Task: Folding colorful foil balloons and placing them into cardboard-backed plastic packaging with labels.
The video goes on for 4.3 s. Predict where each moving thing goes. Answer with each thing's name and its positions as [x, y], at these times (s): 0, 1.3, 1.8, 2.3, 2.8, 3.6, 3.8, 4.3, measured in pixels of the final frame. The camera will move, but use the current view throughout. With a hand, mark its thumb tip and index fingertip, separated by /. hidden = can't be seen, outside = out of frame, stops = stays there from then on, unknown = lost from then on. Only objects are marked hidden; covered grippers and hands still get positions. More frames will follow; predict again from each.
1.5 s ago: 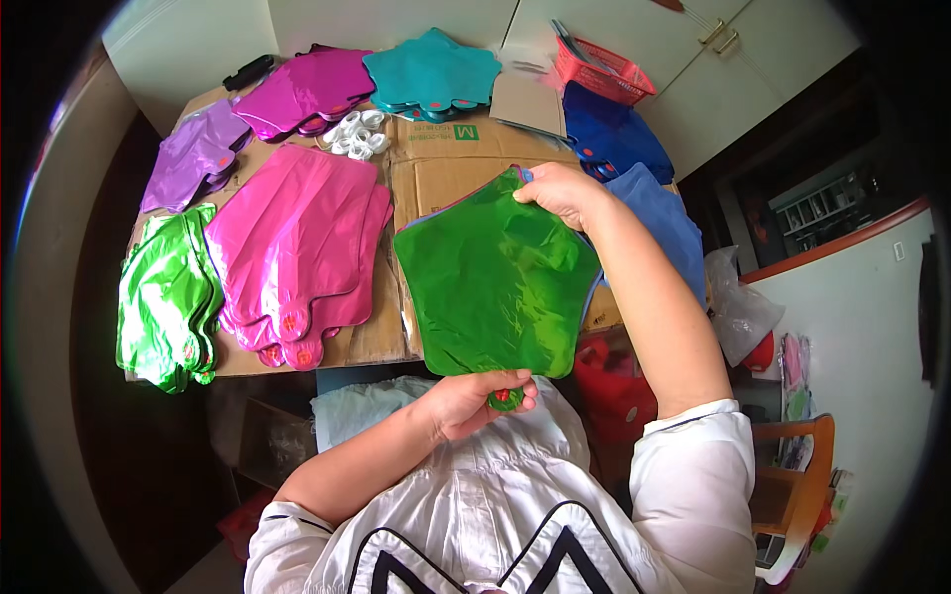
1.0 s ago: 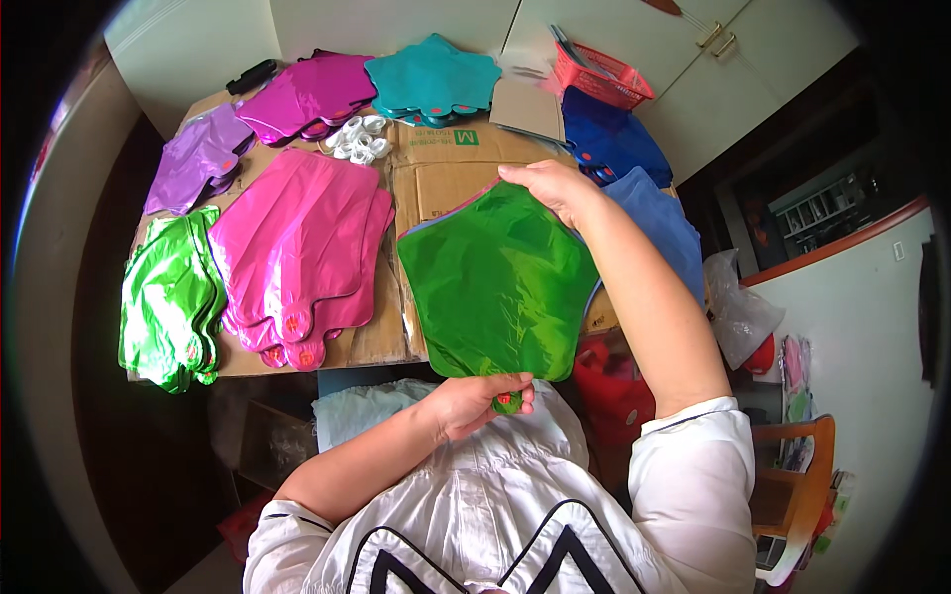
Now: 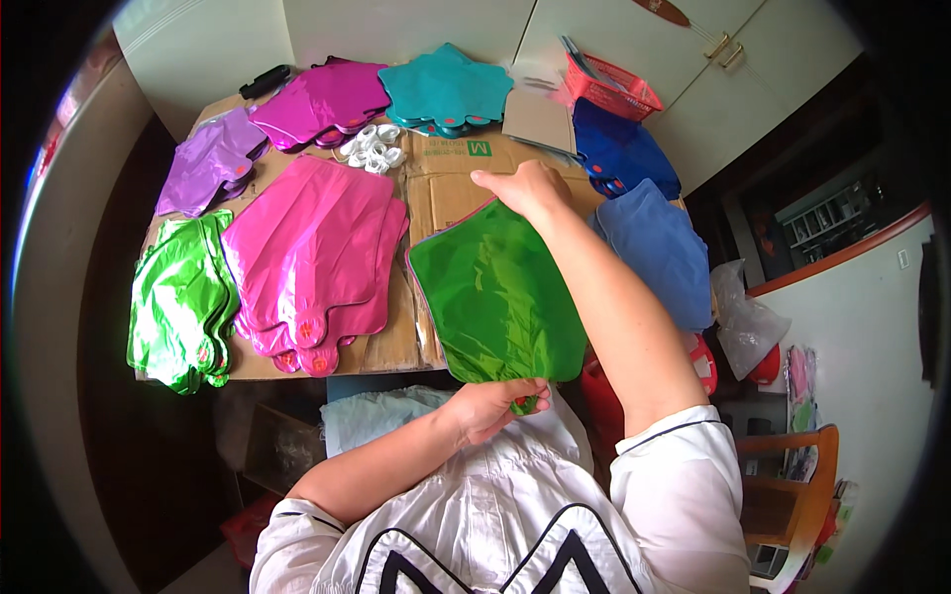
left hand: [539, 381]/[543, 384] [538, 380]/[550, 382] [525, 394]/[547, 395] [519, 376]/[537, 380] [531, 378]/[541, 384] [530, 378]/[533, 392] [523, 380]/[528, 395] [502, 396]/[506, 415]
right hand: [480, 179]/[517, 190] [539, 205]/[513, 197] [534, 208]/[514, 199] [531, 203]/[510, 196] [518, 206]/[502, 196] [523, 198]/[515, 200] [531, 185]/[520, 191] [546, 198]/[528, 200]

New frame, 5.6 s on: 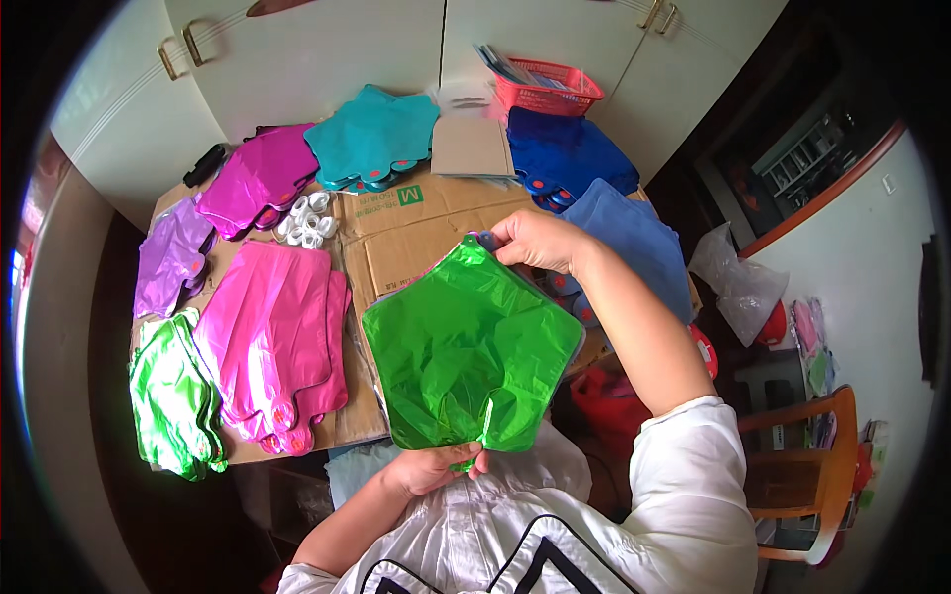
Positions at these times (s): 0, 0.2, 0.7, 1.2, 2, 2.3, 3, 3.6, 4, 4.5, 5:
left hand: [477, 444]/[485, 455] [476, 444]/[484, 457] [472, 449]/[482, 453] [473, 452]/[483, 453] [476, 454]/[486, 439] [477, 447]/[485, 446] [502, 424]/[512, 425] [502, 416]/[513, 422] [480, 424]/[510, 422] [491, 421]/[499, 435] [489, 422]/[500, 433]
right hand: [485, 265]/[476, 263] [485, 264]/[476, 263] [489, 284]/[484, 285] [479, 281]/[473, 276] [479, 272]/[479, 272] [474, 261]/[483, 270] [437, 236]/[453, 228] [470, 246]/[454, 241] [464, 249]/[448, 247] [456, 237]/[450, 225] [469, 257]/[470, 255]

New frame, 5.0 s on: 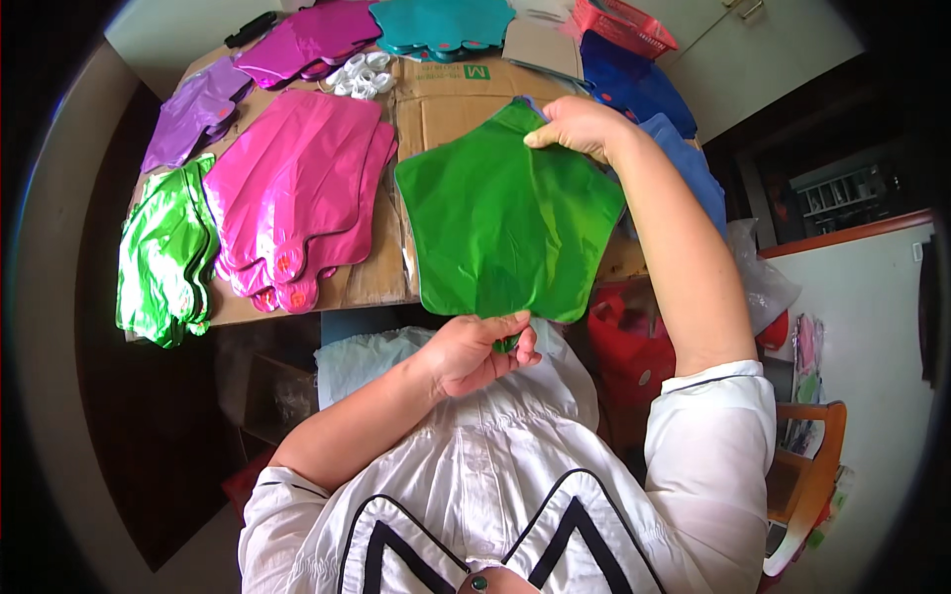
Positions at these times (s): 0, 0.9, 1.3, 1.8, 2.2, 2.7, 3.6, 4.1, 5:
left hand: [521, 311]/[530, 326] [527, 303]/[545, 309] [522, 318]/[543, 320] [537, 306]/[544, 319] [543, 309]/[552, 325] [544, 311]/[553, 325] [529, 303]/[547, 312] [532, 301]/[543, 310] [521, 304]/[527, 319]
right hand: [527, 141]/[527, 142] [526, 143]/[525, 144] [531, 145]/[530, 146] [529, 144]/[528, 145] [482, 112]/[514, 113] [510, 121]/[517, 121] [528, 126]/[511, 118] [524, 123]/[508, 116] [519, 128]/[500, 120]

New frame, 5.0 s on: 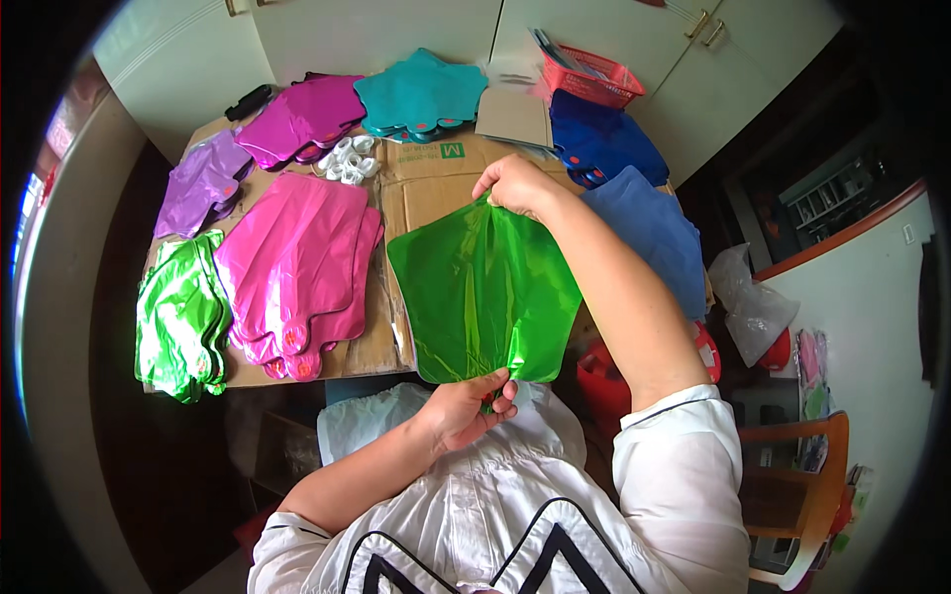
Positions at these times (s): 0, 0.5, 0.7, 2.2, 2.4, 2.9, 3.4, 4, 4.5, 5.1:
right hand: [494, 202]/[477, 195] [503, 203]/[500, 201] [502, 212]/[505, 212] [482, 197]/[483, 199] [498, 204]/[494, 199] stops

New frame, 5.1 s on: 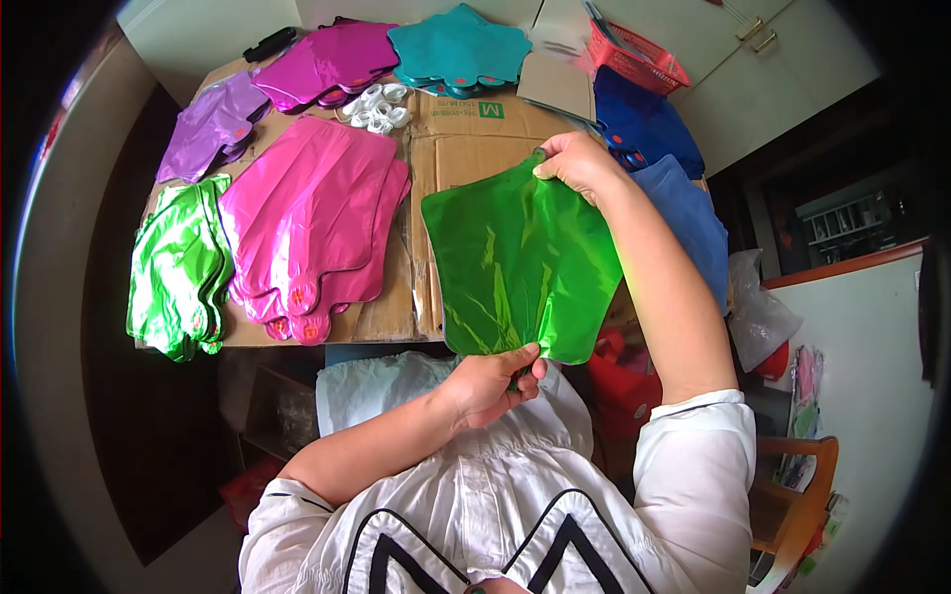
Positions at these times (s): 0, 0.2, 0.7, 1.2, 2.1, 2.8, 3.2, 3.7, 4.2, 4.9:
green-topped stack of foil balloons: [520, 264] [520, 262] [519, 263] [529, 267] [527, 266] [523, 264] [536, 274] [553, 273] [553, 273] [542, 265]
right hand: [534, 174]/[533, 166] [535, 163]/[534, 161] [539, 161]/[537, 161] [536, 176]/[520, 163] [450, 237]/[428, 227] [453, 203]/[437, 203] [526, 231]/[521, 224] [550, 239]/[547, 228] [555, 242]/[551, 234] [527, 233]/[531, 226]

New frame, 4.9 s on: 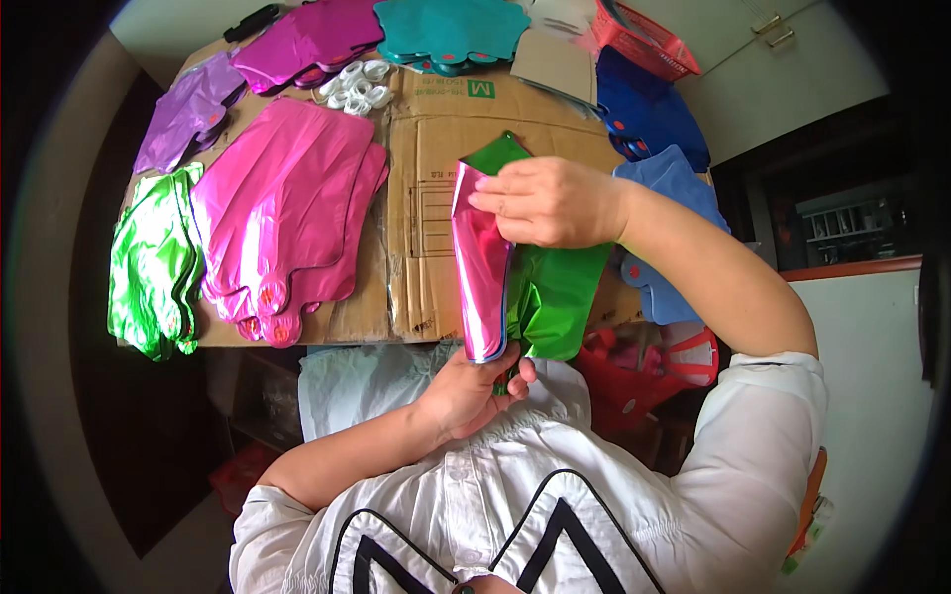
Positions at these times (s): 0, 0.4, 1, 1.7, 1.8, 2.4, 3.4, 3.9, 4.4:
green-topped stack of foil balloons: [530, 260] [517, 258] [520, 259] [526, 260] [527, 259] [525, 260] [529, 260] [530, 253] [531, 240]
left hand: [516, 346]/[523, 351] [515, 337]/[523, 338] [515, 335]/[522, 336] [515, 337]/[523, 340] [515, 338]/[523, 341] [441, 238]/[435, 229] [470, 324]/[499, 204] [484, 318]/[497, 195] [477, 308]/[497, 185]
right hand: [516, 224]/[520, 218] [504, 228]/[504, 219] [515, 226]/[515, 218] [522, 230]/[522, 222] [522, 230]/[522, 222] [521, 232]/[521, 223] [578, 331]/[572, 354] [569, 248]/[565, 250] [569, 241]/[559, 229]

